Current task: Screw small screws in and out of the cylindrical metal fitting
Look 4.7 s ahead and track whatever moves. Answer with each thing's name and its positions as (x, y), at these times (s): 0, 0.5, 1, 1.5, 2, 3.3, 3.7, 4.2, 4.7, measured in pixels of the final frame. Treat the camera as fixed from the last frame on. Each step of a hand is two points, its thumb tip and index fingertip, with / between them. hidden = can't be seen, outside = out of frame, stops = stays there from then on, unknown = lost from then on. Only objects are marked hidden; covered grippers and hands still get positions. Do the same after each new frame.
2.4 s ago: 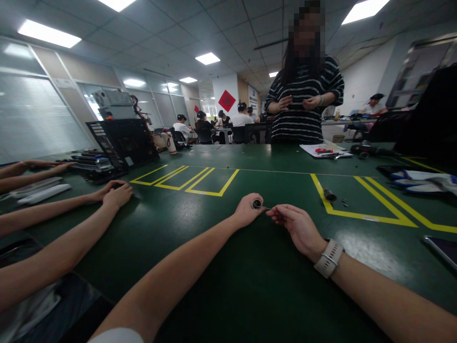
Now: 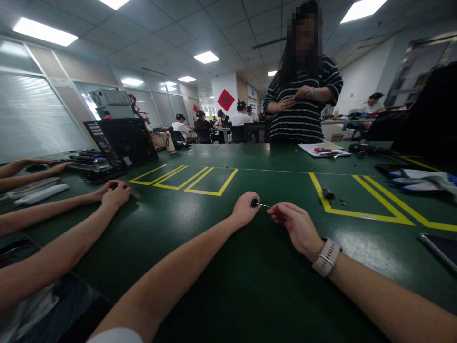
cylindrical metal fitting: (254, 203) (250, 199) (254, 203) (255, 203) (246, 196) (253, 202) stops
small precision screwdriver: (275, 209) (279, 210) (282, 211) (285, 210) (263, 216) (275, 209) stops
left hand: (259, 206)/(259, 204) (256, 203)/(254, 200) (259, 209)/(261, 206) (258, 208)/(260, 205) (248, 200)/(250, 197) (263, 207)/(259, 205) stops
right hand: (277, 204)/(274, 208) (279, 206)/(276, 210) (277, 207)/(274, 210) (281, 205)/(278, 210) (260, 223)/(256, 217) (271, 205)/(267, 208) (274, 203)/(271, 206) stops

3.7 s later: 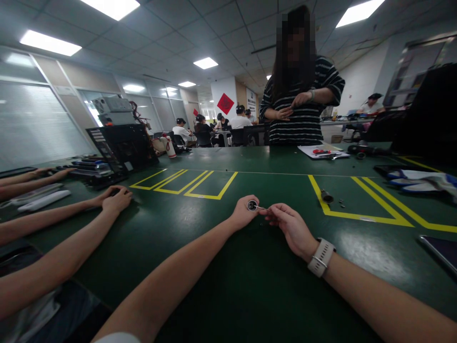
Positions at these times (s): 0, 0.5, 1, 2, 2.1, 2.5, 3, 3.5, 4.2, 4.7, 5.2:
small precision screwdriver: (272, 212) (271, 212) (273, 212) (272, 212) (272, 212) (272, 211) (271, 211) (271, 212) (272, 212) (279, 213) (283, 215)
right hand: (272, 207)/(269, 210) (270, 208)/(269, 211) (272, 207)/(270, 210) (272, 207)/(270, 210) (272, 207)/(270, 211) (270, 209)/(268, 211) (271, 208)/(270, 211) (271, 208)/(270, 210) (272, 206)/(271, 210) (280, 207)/(278, 210) (281, 210)/(279, 215)

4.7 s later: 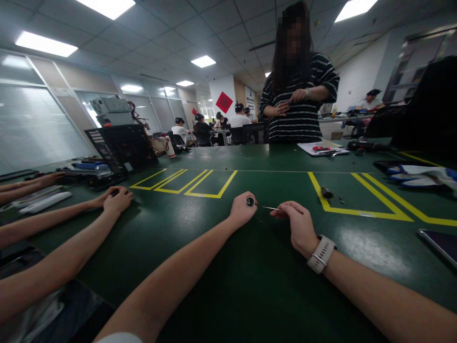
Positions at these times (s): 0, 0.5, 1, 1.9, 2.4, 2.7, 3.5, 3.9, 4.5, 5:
right hand: (279, 204)/(278, 207) (280, 207)/(279, 212) (280, 203)/(277, 210) (267, 208)/(264, 210) (269, 207)/(266, 210) (268, 208)/(266, 209) (270, 206)/(268, 209) (270, 205)/(268, 208) (276, 203)/(275, 207) (282, 204)/(280, 209)

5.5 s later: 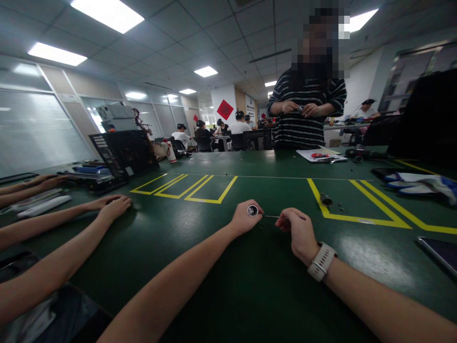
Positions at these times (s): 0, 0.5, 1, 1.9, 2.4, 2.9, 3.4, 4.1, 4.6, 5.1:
small precision screwdriver: (283, 217) (283, 218) (283, 218) (281, 219) (279, 221) (277, 219) stops
left hand: (260, 217)/(261, 214) (262, 220)/(263, 217) (260, 209)/(256, 209) (264, 208)/(256, 205) (260, 212)/(254, 205) (255, 212)/(255, 197) (257, 212)/(257, 198) (254, 210)/(257, 198) (253, 210)/(261, 201) (253, 210)/(260, 201)
right hand: (282, 213)/(281, 218) (282, 213)/(280, 218) (280, 212)/(280, 220) (277, 215)/(276, 221) (277, 217)/(275, 224) (274, 215)/(272, 222) (269, 213)/(267, 216) stops

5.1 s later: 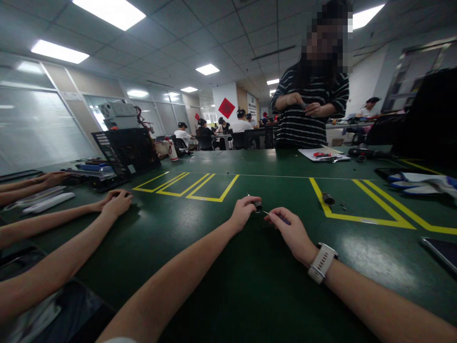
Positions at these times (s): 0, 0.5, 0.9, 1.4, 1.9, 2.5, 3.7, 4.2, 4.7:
left hand: (254, 209)/(262, 200) (256, 208)/(262, 201) (260, 217)/(264, 204) (261, 218)/(265, 204) (256, 215)/(261, 202) (255, 214)/(261, 201) (258, 212)/(261, 203) stops
right hand: (270, 214)/(267, 216) (273, 214)/(271, 220) (274, 213)/(273, 220) (277, 213)/(274, 219) (281, 214)/(281, 222) (279, 212)/(277, 221) (271, 213)/(267, 218) stops

